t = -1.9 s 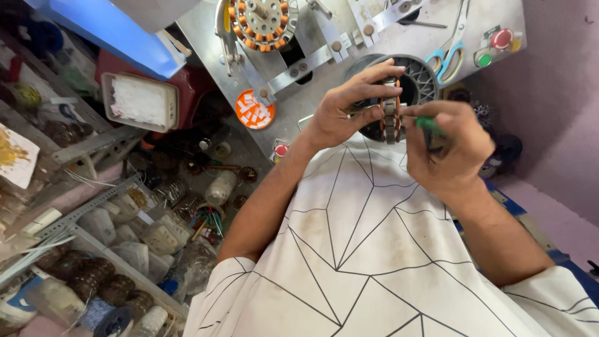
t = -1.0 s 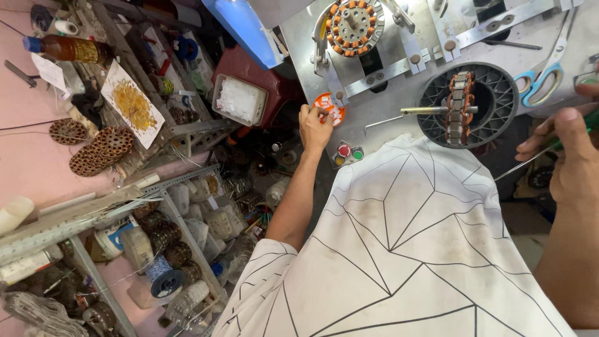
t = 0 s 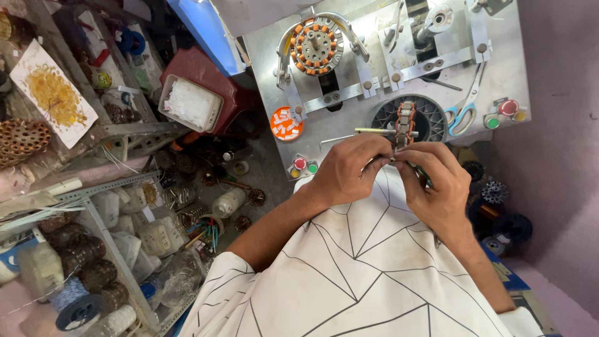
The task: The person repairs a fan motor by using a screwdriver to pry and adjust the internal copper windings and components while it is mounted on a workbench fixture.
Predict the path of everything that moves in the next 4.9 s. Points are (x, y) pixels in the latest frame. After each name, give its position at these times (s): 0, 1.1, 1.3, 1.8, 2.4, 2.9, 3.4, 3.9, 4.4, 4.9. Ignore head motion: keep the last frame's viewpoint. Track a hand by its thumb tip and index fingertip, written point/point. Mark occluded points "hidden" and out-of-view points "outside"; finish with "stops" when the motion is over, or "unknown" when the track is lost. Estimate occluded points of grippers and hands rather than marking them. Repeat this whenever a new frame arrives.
copper-wound stator with shaft: (405, 125) (405, 131) (405, 134) (408, 137) (411, 137) (412, 140) (405, 141) (407, 125) (408, 128) (408, 134)
green-handled screwdriver: (421, 175) (438, 162) (433, 160) (429, 156) (456, 140) (452, 131) (476, 144) (447, 160) (464, 132) (475, 126)
small white insulation piece: (393, 160) (415, 139) (414, 137) (412, 135) (417, 140) hidden hidden hidden hidden hidden
left hand: (384, 162)/(387, 153) (398, 136)/(412, 102) (400, 141)/(418, 117) (400, 135)/(416, 118) (402, 144)/(418, 116) (402, 147)/(417, 119) (410, 170)/(417, 103) (400, 131)/(418, 107) (404, 128)/(420, 108) (403, 136)/(418, 115)
right hand: (400, 161)/(404, 155) (417, 143)/(425, 140) (415, 141)/(422, 140) (414, 140)/(417, 136) (424, 145)/(427, 134) (420, 141)/(427, 132) (480, 137)/(520, 130) (428, 147)/(465, 169) (438, 127)/(490, 123) (446, 123)/(500, 119)

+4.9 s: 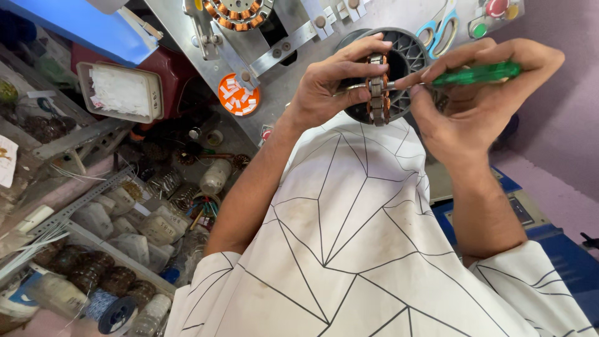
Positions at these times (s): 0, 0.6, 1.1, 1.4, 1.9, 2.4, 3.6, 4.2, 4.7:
copper-wound stator with shaft: (377, 89) (376, 71) stops
green-handled screwdriver: (454, 78) (499, 77) (462, 84) (476, 92) (450, 99) (394, 117) (344, 94) (337, 105) hidden
left hand: (371, 99)/(383, 70) (278, 88)/(270, 88) (242, 107)/(238, 99) (241, 107)/(237, 103) (246, 105)/(242, 102) (286, 117)/(275, 111) (308, 106)/(290, 92) (300, 112)/(295, 108) (283, 117)/(281, 115)
right hand: (418, 77)/(486, 66) (480, 80)/(495, 72) (440, 86)/(452, 82) (446, 93)/(502, 67) (434, 86)/(464, 61) (366, 123)/(363, 105) (324, 90)/(320, 87) (320, 115)/(310, 90) (183, 85)/(179, 82)

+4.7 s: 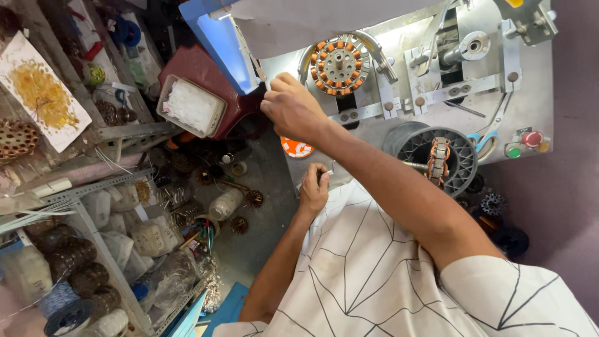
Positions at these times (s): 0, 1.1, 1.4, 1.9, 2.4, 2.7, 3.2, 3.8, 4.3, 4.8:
copper-wound stator with shaft: (438, 161) (438, 161) (438, 161) (438, 161) (439, 181) (441, 183) (429, 175) stops
green-handled screwdriver: hidden (449, 235) (468, 252) (470, 238) (488, 225) (491, 217) (470, 218) (452, 204) (444, 203) (474, 186)
small white insulation piece: (329, 173) (407, 212) (425, 220) (432, 203) (450, 194) (455, 189) (440, 186) (437, 177) stops
left hand: (326, 173)/(324, 170) (399, 215)/(402, 205) (417, 225)/(420, 214) (425, 208)/(431, 195) (432, 197)/(448, 161) (431, 189)/(448, 153) (423, 185)/(445, 162) (424, 174)/(442, 162) stops
right hand: (273, 121)/(273, 119) (414, 212)/(421, 205) (425, 225)/(436, 216) (433, 207)/(448, 197) (450, 204)/(462, 192) (454, 198)/(466, 190) (441, 188)/(451, 189) (440, 185)/(443, 183) (434, 182)/(436, 183) (437, 183)/(444, 175)

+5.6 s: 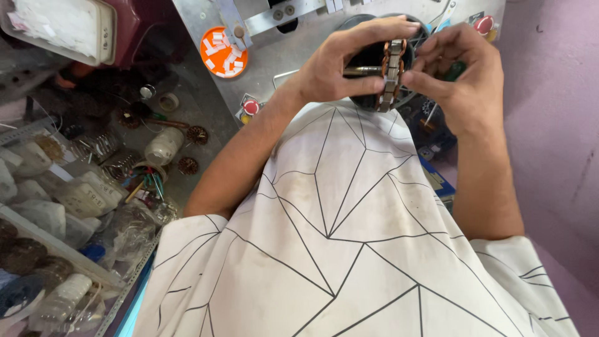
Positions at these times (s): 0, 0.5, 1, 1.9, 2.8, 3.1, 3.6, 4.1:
copper-wound stator with shaft: (392, 73) (381, 61) (392, 57) (390, 49) (417, 42) (405, 45) (418, 50) (421, 50)
green-handled screwdriver: (450, 77) (459, 84) (445, 111) (429, 103) (397, 125) (383, 116) (374, 105) (378, 108)
left hand: (381, 97)/(404, 33) (387, 107)/(394, 9) (380, 50)/(404, 13) (401, 102)/outside (397, 88)/outside (383, 75)/outside (406, 63)/(430, 32) (413, 63)/(433, 34)
right hand: (410, 76)/(432, 56) (455, 78)/(507, 74) (418, 96)/(481, 117) (406, 101)/(465, 105) (386, 124)/(388, 119) (375, 121)/(372, 113) (368, 116)/(360, 103) (370, 110)/(366, 103)

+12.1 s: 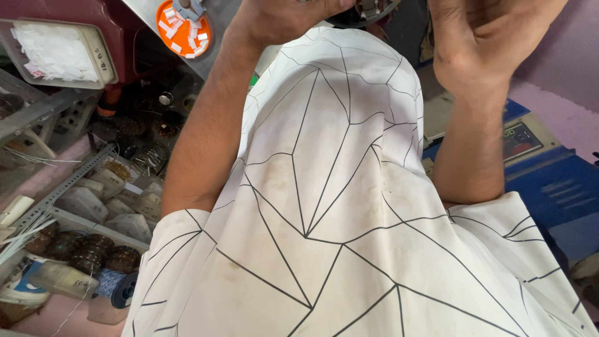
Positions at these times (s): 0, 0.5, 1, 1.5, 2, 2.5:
copper-wound stator with shaft: (371, 6) outside outside outside outside outside
green-handled screwdriver: hidden outside (373, 64) (414, 72) outside outside
right hand: outside (423, 3)/outside (351, 56)/(360, 60) (395, 64)/(442, 51) outside outside

